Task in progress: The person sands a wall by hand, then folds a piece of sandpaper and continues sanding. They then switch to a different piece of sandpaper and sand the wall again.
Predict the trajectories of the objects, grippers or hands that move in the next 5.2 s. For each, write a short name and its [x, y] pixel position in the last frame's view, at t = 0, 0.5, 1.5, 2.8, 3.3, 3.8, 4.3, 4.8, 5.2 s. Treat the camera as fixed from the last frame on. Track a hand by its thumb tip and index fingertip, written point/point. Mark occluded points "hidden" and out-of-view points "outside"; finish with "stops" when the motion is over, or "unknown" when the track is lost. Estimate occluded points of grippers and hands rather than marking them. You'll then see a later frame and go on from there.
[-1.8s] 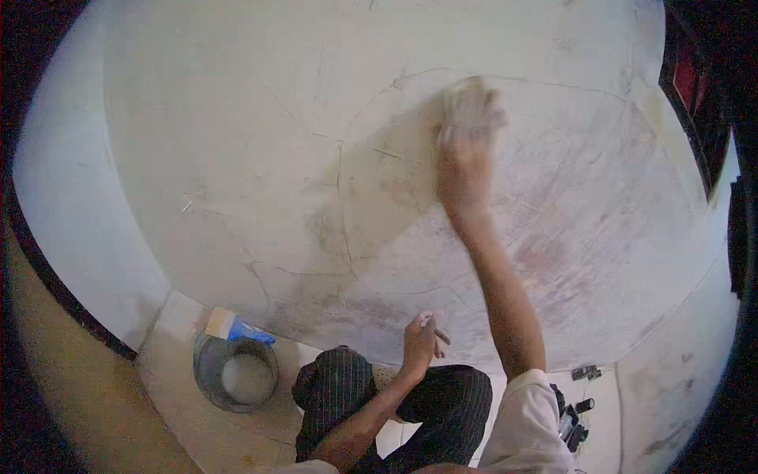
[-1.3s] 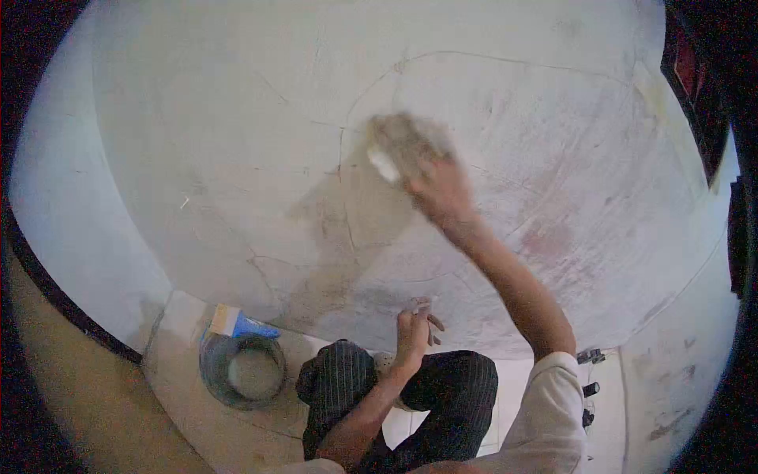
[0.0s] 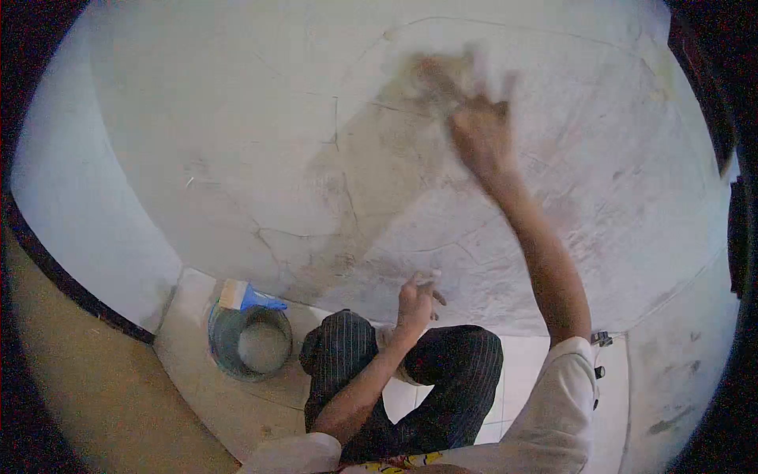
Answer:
reddish-brown sandpaper with pale backing: [441, 76] [455, 59] [467, 43] [553, 30] [381, 146] [473, 20] [391, 86] [439, 30] [447, 15]
left hand: [432, 280]/[438, 272] [434, 281]/[437, 271] [446, 290]/[441, 277] [451, 314]/[451, 293] [446, 320]/[449, 296] stops
right hand: [455, 103]/[427, 66] [439, 86]/[429, 54] [447, 89]/[449, 48] [499, 73]/[506, 41] [412, 139]/[392, 99] [463, 74]/[461, 36] [430, 98]/[410, 65] [417, 101]/[389, 67] [453, 58]/[443, 18]

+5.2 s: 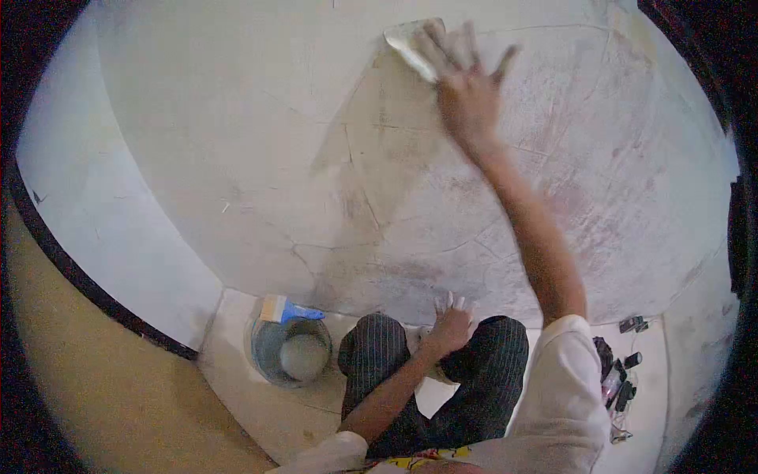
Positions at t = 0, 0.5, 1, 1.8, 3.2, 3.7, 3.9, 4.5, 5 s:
reddish-brown sandpaper with pale backing: [416, 46] [432, 266] [435, 268] [441, 285] [422, 259] [399, 268] [425, 265] [444, 266] [399, 260]
left hand: [471, 320]/[470, 298] [466, 344]/[464, 329] [421, 275]/[412, 263] [422, 289]/[414, 277] [415, 273]/[406, 260] [398, 279]/[399, 271] [419, 274]/[425, 267] [434, 268]/[455, 254] [390, 261]/[407, 248]
right hand: [429, 84]/[413, 50] [437, 266]/[440, 264] [449, 252]/[445, 257] [448, 285]/[448, 288] [450, 292]/[462, 295] [441, 301]/[452, 300] [443, 300]/[455, 301] [450, 306]/[463, 307] [442, 303]/[454, 301]

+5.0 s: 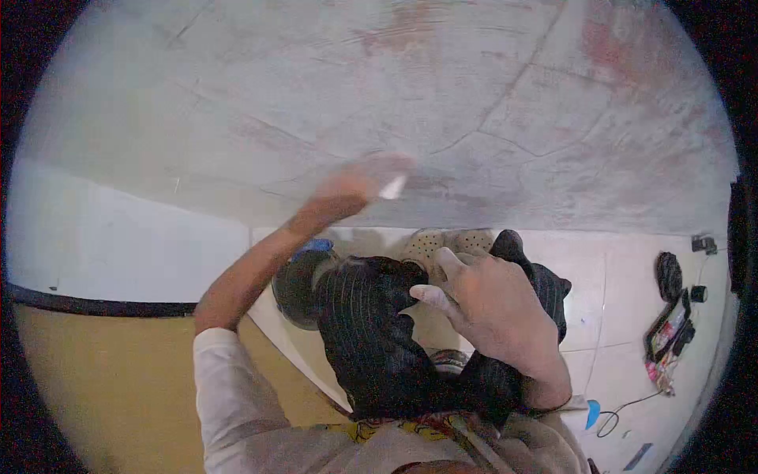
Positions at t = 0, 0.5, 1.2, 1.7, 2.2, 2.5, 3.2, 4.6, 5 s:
reddish-brown sandpaper with pale backing: [392, 179] [347, 189] [375, 191] [356, 196] [396, 184] [456, 184] [530, 179] [483, 174] [514, 179]
left hand: [379, 183]/[401, 160] [342, 193]/[367, 171] [366, 198]/[392, 174] [352, 200]/[383, 180] [396, 187]/[422, 166] [444, 187]/[472, 166] [509, 183]/[536, 165] [469, 180]/[503, 155] [498, 182]/[530, 161]
right hand: [419, 289]/[452, 271] [420, 303]/[449, 273] [417, 332]/[437, 299] [424, 322]/[442, 291] [437, 293]/[450, 265] [435, 298]/[447, 269] [449, 304]/[462, 277] [458, 302]/[474, 278] [453, 309]/[469, 275]

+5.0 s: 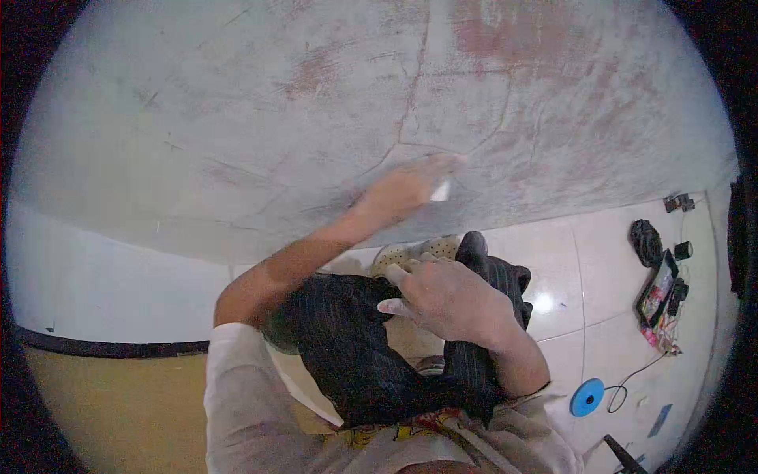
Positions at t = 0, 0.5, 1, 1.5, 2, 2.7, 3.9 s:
reddish-brown sandpaper with pale backing: [439, 182] [376, 192] [378, 188] [426, 188] [449, 184] [456, 169] [440, 183]
left hand: [426, 189]/[451, 163] [367, 196]/[400, 169] [378, 192]/[408, 166] [417, 192]/[445, 165] [432, 191]/[460, 165] [445, 169]/[472, 151] [428, 184]/[455, 163]
right hand: [386, 303]/[400, 272] [387, 308]/[402, 279] [386, 298]/[401, 271] [378, 302]/[400, 281] [381, 302]/[400, 283] [373, 267]/[372, 257] [377, 244]/[375, 235]

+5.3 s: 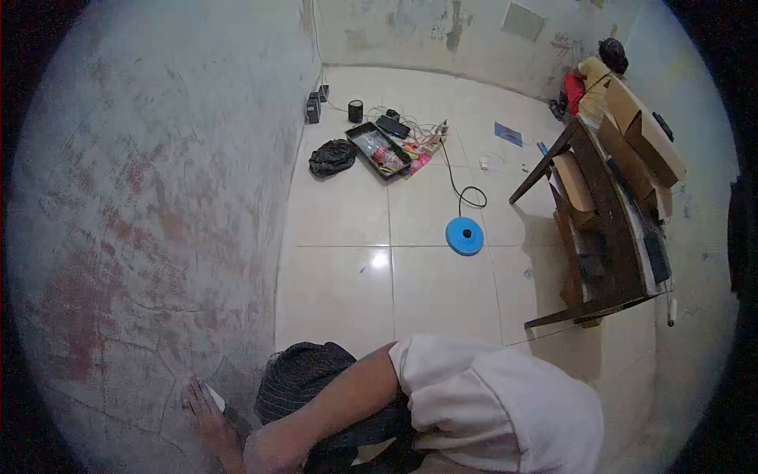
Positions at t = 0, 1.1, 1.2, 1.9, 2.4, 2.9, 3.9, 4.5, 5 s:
reddish-brown sandpaper with pale backing: hidden [204, 391] [216, 399] [219, 448] [198, 462] [190, 462] [196, 468] outside outside
right hand: [262, 469]/[252, 467] outside outside outside/[277, 473] [231, 460]/[231, 435] [224, 473]/[170, 456] [191, 463]/[184, 453] outside/[181, 466] [205, 467]/[190, 459]

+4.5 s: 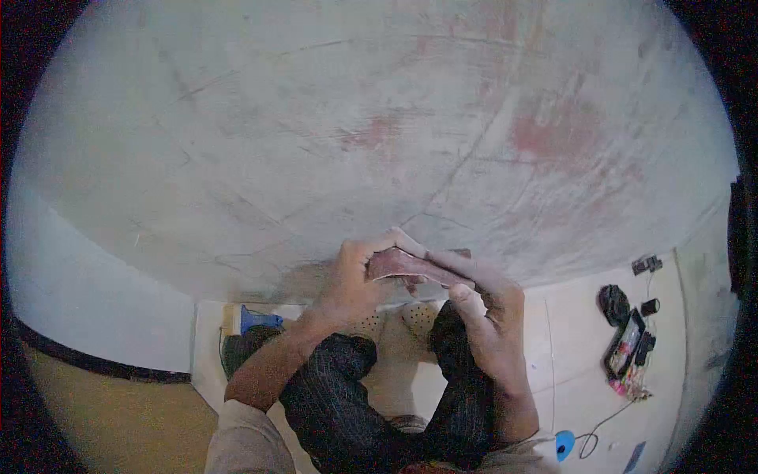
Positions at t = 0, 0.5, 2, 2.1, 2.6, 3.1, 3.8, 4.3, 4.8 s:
reddish-brown sandpaper with pale backing: [415, 268] [410, 278] [431, 243] [436, 254] [483, 263] [536, 270] [479, 259] [486, 260] [479, 265]
left hand: [414, 276]/[421, 253] [412, 278]/[412, 256] [420, 234]/[418, 216] [419, 245]/[412, 229] [422, 274]/[440, 249] [457, 297]/[469, 273] [437, 296]/[448, 275] [476, 279]/[474, 263] [469, 325]/[471, 301]
right hand: [446, 282]/[439, 252] [444, 286]/[436, 260] [450, 264]/[460, 234] [456, 268]/[465, 237] [489, 239]/[461, 235] [542, 255]/[537, 256] [478, 253]/[481, 249] [492, 242]/[488, 247] [490, 247]/[487, 249]

